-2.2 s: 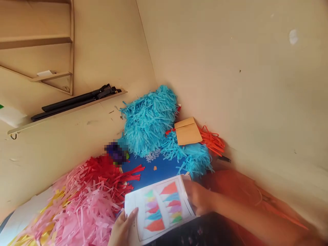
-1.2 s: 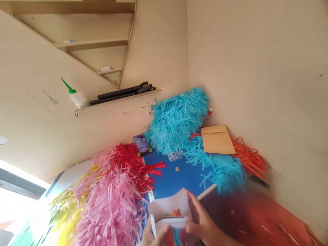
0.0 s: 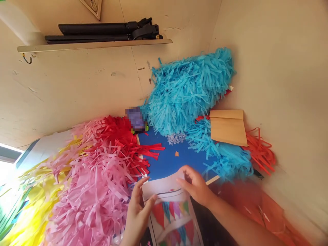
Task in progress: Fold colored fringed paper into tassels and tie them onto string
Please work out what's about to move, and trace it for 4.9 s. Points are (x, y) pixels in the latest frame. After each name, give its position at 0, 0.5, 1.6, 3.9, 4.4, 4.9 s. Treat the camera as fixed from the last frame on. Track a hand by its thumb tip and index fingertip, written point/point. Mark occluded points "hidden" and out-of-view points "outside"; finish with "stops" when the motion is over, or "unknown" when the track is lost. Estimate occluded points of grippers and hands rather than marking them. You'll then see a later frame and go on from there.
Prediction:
white paper bag with colorful bunting print: (171, 218) (173, 215) (176, 217) (186, 231) (189, 237) (176, 235)
left hand: (155, 193)/(148, 182) (154, 179)/(157, 179) (161, 180)/(161, 192) (164, 207)/(160, 199) (167, 211)/(160, 201) (151, 214)/(147, 205)
right hand: (177, 181)/(176, 174) (175, 172)/(171, 175) (175, 179)/(175, 182) (193, 215)/(195, 184) (199, 212)/(202, 204) (185, 198)/(188, 186)

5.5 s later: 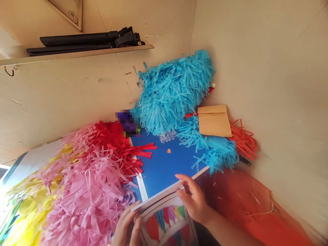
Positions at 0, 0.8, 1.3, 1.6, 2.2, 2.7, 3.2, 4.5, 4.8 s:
white paper bag with colorful bunting print: (168, 224) (171, 221) (170, 218) (169, 218) (170, 221) (167, 231) (167, 236) (166, 245) (166, 243)
left hand: (138, 216)/(136, 208) (148, 204)/(148, 194) (154, 192)/(154, 190) (156, 185)/(157, 187) (156, 200)/(161, 190) (153, 199)/(148, 197) (148, 205)/(145, 194) (156, 217)/(144, 197) (141, 220)/(148, 198)
right hand: (179, 190)/(177, 177) (175, 183)/(172, 180) (173, 181)/(169, 181) (172, 181)/(167, 181) (173, 190)/(166, 186) (170, 187)/(165, 189) (166, 198)/(166, 203) (152, 212)/(145, 211) (153, 217)/(143, 216)

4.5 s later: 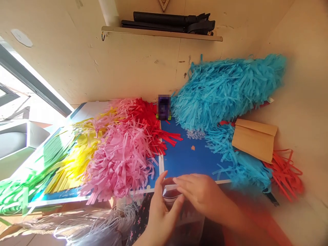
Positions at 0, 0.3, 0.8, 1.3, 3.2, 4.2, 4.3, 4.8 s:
white paper bag with colorful bunting print: (186, 219) (184, 218) (186, 220) (189, 212) (215, 215) (202, 214) (202, 213) (207, 209)
left hand: (180, 194)/(168, 173) (163, 189)/(169, 176) (172, 190)/(168, 174) (180, 191)/(176, 177) unknown
right hand: (180, 188)/(171, 184) (179, 192)/(168, 187) (180, 198)/(168, 195) (193, 193)/(190, 179) (218, 212)/(216, 200) (206, 206)/(205, 198) (206, 205)/(206, 197) (208, 205)/(208, 197)

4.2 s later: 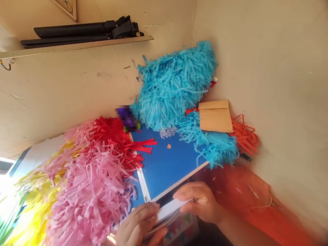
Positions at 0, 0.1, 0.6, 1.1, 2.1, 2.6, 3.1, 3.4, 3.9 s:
white paper bag with colorful bunting print: (177, 221) (176, 221) (180, 214) (179, 216) (168, 224) (166, 229) (151, 245) outside outside
right hand: (179, 211)/(177, 202) (179, 209)/(177, 201) (180, 209)/(180, 199) (184, 212)/(181, 198) (179, 212)/(175, 202) (180, 209)/(177, 202) (159, 238)/(151, 223) (147, 239)/(141, 235) (150, 241)/(143, 240)

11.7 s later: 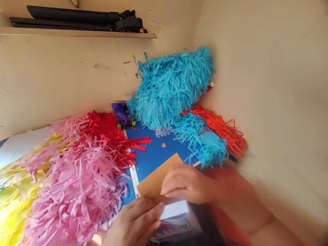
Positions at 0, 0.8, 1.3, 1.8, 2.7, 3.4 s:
brown paper envelope: (160, 184) (160, 211) (159, 215) (159, 218) (166, 216) (169, 215)
right hand: (167, 187)/(163, 189) (155, 214)/(154, 209) (155, 218)/(151, 217) (153, 214)/(150, 220) (151, 202)/(154, 210) (154, 205)/(157, 209)

